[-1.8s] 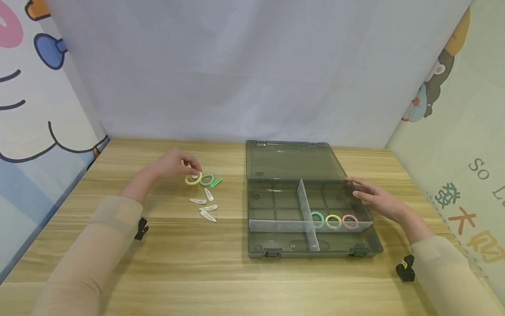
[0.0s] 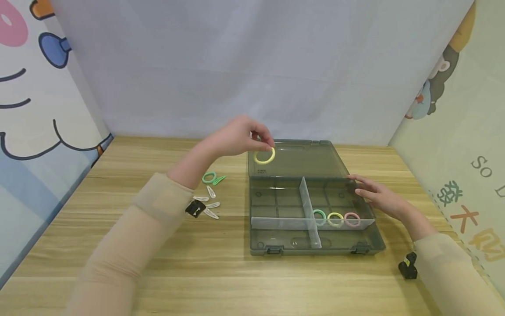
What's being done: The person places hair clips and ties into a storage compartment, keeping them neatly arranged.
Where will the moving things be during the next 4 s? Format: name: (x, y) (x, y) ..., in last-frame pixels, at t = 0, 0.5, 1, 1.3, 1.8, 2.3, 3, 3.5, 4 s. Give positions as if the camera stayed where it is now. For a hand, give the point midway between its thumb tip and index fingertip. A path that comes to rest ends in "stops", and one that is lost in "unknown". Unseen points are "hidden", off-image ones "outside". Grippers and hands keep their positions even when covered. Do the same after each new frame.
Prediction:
yellow hair tie: (264, 155) (288, 161) (313, 173) (324, 180) (329, 190) (325, 198) (316, 202) stops
left hand: (267, 151) (290, 156) (313, 167) (323, 173) (327, 183) (324, 192) (316, 197) (320, 192) (322, 186)

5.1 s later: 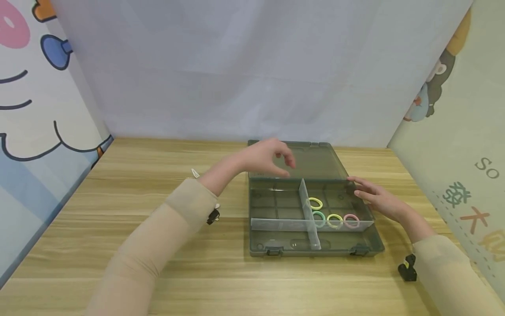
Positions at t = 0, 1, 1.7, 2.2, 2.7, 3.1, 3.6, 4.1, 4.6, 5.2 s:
mint green hair tie: hidden (208, 180) (208, 180) (208, 179) (209, 179) (208, 179) (210, 177) (215, 171) (226, 163) (248, 157)
left hand: (286, 173) (232, 172) (213, 172) (210, 174) (209, 176) (209, 176) (212, 172) (215, 166) (225, 158) (246, 152)

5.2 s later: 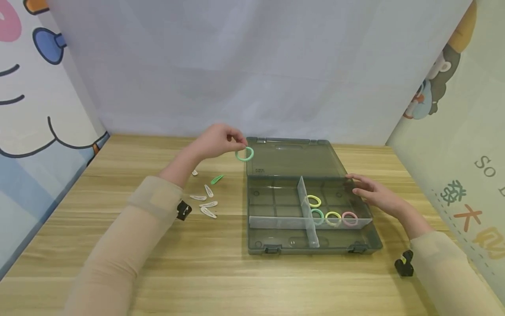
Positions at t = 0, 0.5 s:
mint green hair tie: (245, 154) (271, 150)
left hand: (243, 149) (268, 146)

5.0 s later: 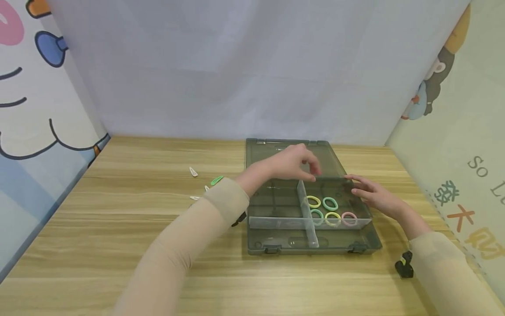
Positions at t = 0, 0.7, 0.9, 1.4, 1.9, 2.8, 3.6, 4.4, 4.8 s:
white snap hair clip: (208, 213) (208, 213) (208, 213) (208, 213) (208, 213) (209, 216) (212, 206) (231, 182) (247, 178)
left hand: (311, 177) (270, 184) (258, 191) (229, 199) (215, 210) (210, 213) (214, 204) (231, 182) (247, 178)

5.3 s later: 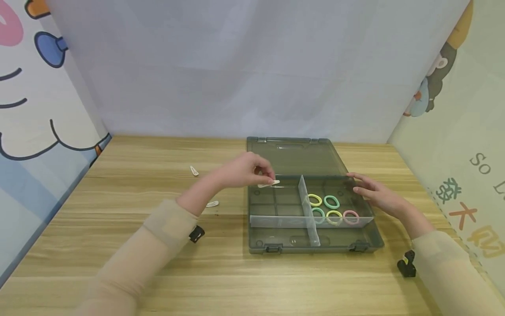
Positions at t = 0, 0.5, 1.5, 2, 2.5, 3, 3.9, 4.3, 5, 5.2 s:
white snap hair clip: (269, 183) (284, 190) (292, 214) stops
left hand: (269, 181) (283, 188) (288, 211) (288, 210) (283, 203) (267, 196) (224, 194) (214, 199) stops

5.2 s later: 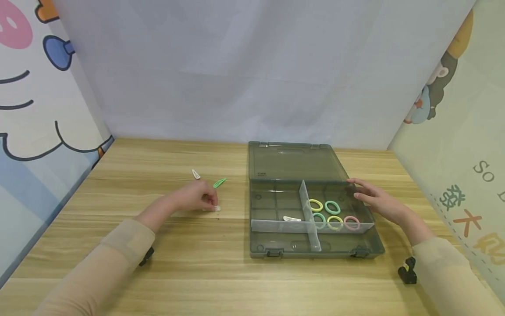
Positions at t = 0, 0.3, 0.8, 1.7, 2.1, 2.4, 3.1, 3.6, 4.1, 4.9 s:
white snap hair clip: (212, 208) (214, 207) (221, 203) (242, 189) (257, 186) (268, 185) (288, 197) (293, 207) (291, 210) (291, 211)
left hand: (215, 206) (217, 206) (223, 201) (243, 188) (256, 185) (268, 184) (288, 195) (292, 203) (289, 208) (288, 203)

